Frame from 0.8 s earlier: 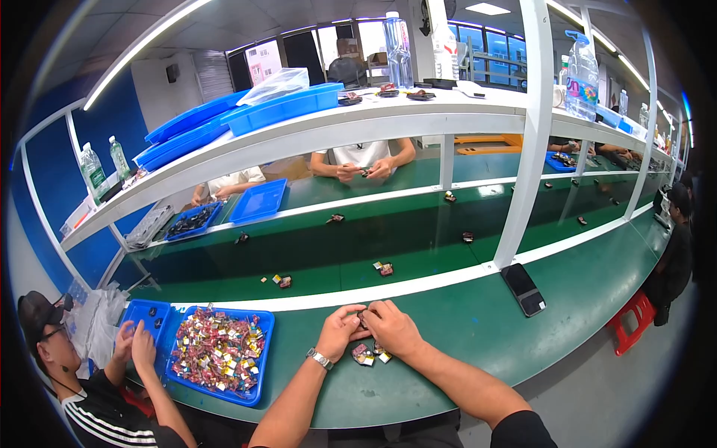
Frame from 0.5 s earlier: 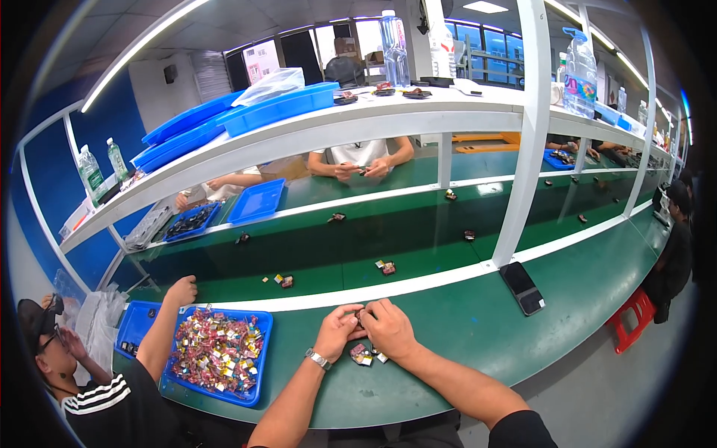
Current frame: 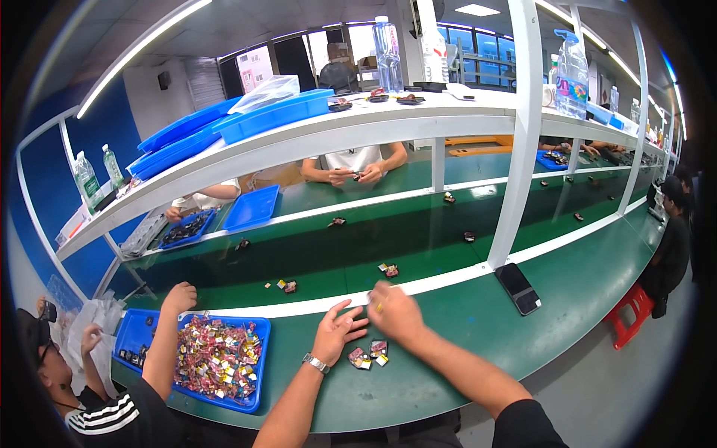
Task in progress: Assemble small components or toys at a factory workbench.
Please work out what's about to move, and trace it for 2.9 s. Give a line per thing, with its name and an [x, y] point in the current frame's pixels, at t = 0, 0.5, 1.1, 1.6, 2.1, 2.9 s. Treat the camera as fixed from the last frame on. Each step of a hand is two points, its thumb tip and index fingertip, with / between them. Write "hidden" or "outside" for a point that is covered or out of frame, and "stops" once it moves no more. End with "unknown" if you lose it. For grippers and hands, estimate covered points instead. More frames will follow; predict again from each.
small black component with wires and battery: [379, 307] [421, 262] [433, 264] stops
small black component with wires and battery: [390, 270] [397, 268] [363, 329] [363, 322] stops
left hand: [350, 318]/[351, 304] [357, 319]/[362, 312] stops
right hand: [374, 307]/[374, 296] [395, 272]/[411, 259] [381, 326]/[364, 308] [370, 322]/[369, 311] [371, 324]/[365, 315] [374, 328]/[372, 323]

